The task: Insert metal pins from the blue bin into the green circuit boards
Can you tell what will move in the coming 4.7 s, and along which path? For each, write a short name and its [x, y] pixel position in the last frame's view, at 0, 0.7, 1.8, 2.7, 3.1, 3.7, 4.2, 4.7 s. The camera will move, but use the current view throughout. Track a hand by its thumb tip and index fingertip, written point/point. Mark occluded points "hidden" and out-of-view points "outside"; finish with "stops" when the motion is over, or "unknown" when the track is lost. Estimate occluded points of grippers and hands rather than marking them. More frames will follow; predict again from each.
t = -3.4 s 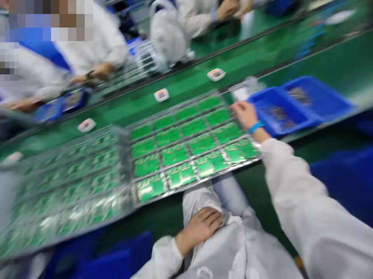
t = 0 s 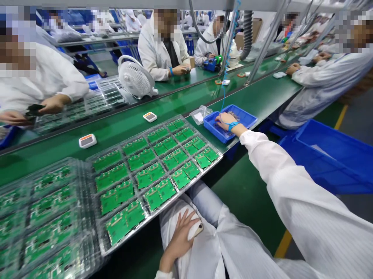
green circuit board: hidden hidden hidden [132, 155] [147, 137] [140, 147] stops
bunch of small metal pins: hidden [220, 120] hidden [133, 150] [138, 143] [144, 135] [143, 135] [142, 140]
left hand: [188, 241]/[200, 221] [190, 240]/[199, 220] [132, 191]/[130, 187] [128, 159]/[131, 154] [151, 140]/[147, 133] [140, 140]/[139, 143] [142, 140]/[138, 137] [142, 140]/[141, 142]

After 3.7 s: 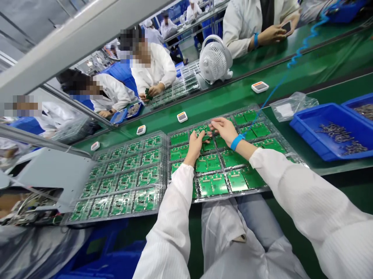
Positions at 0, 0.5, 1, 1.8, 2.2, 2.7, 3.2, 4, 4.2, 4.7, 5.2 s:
bunch of small metal pins: [210, 125] [210, 124] [208, 129] [210, 127] [210, 126] [210, 126] [211, 127] [211, 126] [210, 127] [208, 129] [207, 133]
left hand: [206, 128]/[204, 131] [208, 130]/[205, 126] [208, 129]/[206, 131] [208, 131]/[202, 124] [211, 132]/[206, 125] stops
right hand: [209, 123]/[212, 124] [207, 127]/[209, 126] [206, 131]/[207, 129] [206, 129]/[210, 129] [207, 127]/[211, 129] [207, 126]/[212, 128] [206, 128]/[212, 129] [207, 125]/[211, 128] [206, 128]/[210, 128] [205, 129]/[208, 130] [203, 134]/[207, 133]

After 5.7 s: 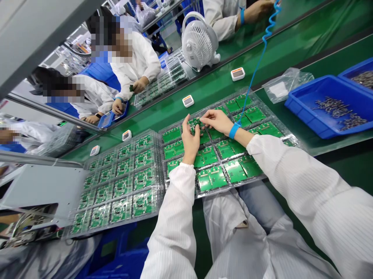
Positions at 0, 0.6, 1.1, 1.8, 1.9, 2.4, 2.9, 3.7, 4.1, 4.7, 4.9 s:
left hand: [199, 123]/[191, 115] [200, 124]/[195, 115] [197, 123]/[196, 117] [196, 124]/[194, 113] [198, 124]/[197, 114] [199, 126]/[199, 118] [200, 125]/[201, 119] [199, 124]/[196, 117] [199, 123]/[197, 120] stops

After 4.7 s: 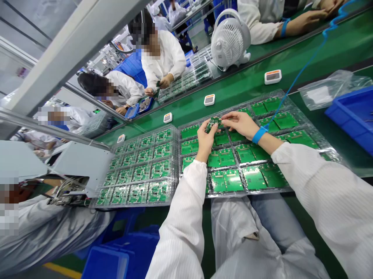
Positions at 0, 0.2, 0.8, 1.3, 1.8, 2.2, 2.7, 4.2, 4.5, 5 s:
right hand: [218, 123]/[221, 120] [218, 123]/[219, 119] [217, 123]/[219, 121] [217, 124]/[220, 120] [217, 125]/[219, 120] [218, 124]/[220, 121] [220, 122]/[220, 123] [217, 123]/[220, 124] [216, 124]/[223, 125] [216, 124]/[228, 133]

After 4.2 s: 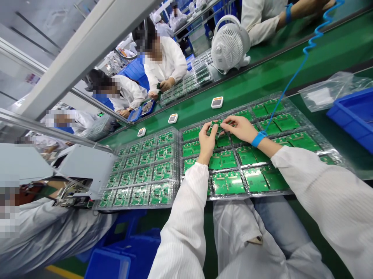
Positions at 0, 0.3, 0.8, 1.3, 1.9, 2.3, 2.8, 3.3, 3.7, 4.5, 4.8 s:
right hand: [218, 125]/[221, 126] [217, 126]/[224, 127] [217, 126]/[229, 135] [218, 124]/[229, 137] [217, 125]/[229, 136] [217, 124]/[229, 136] [216, 125]/[230, 135] [218, 122]/[231, 135] [220, 117]/[231, 132] [220, 121]/[226, 129] [218, 124]/[224, 128]

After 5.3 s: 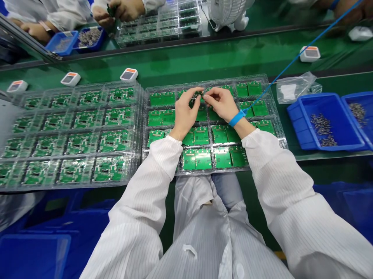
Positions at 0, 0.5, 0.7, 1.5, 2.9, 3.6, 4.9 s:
left hand: [203, 95]/[205, 90] [201, 97]/[205, 92] [202, 96]/[204, 90] [199, 98]/[199, 93] [203, 101]/[198, 97] [202, 100]/[200, 94] [208, 103]/[209, 101]
right hand: [199, 94]/[204, 99] [199, 96]/[205, 100] [200, 95]/[203, 96] [198, 92]/[205, 93] [355, 131]/[350, 130] outside/[363, 115] [206, 99]/[211, 106]

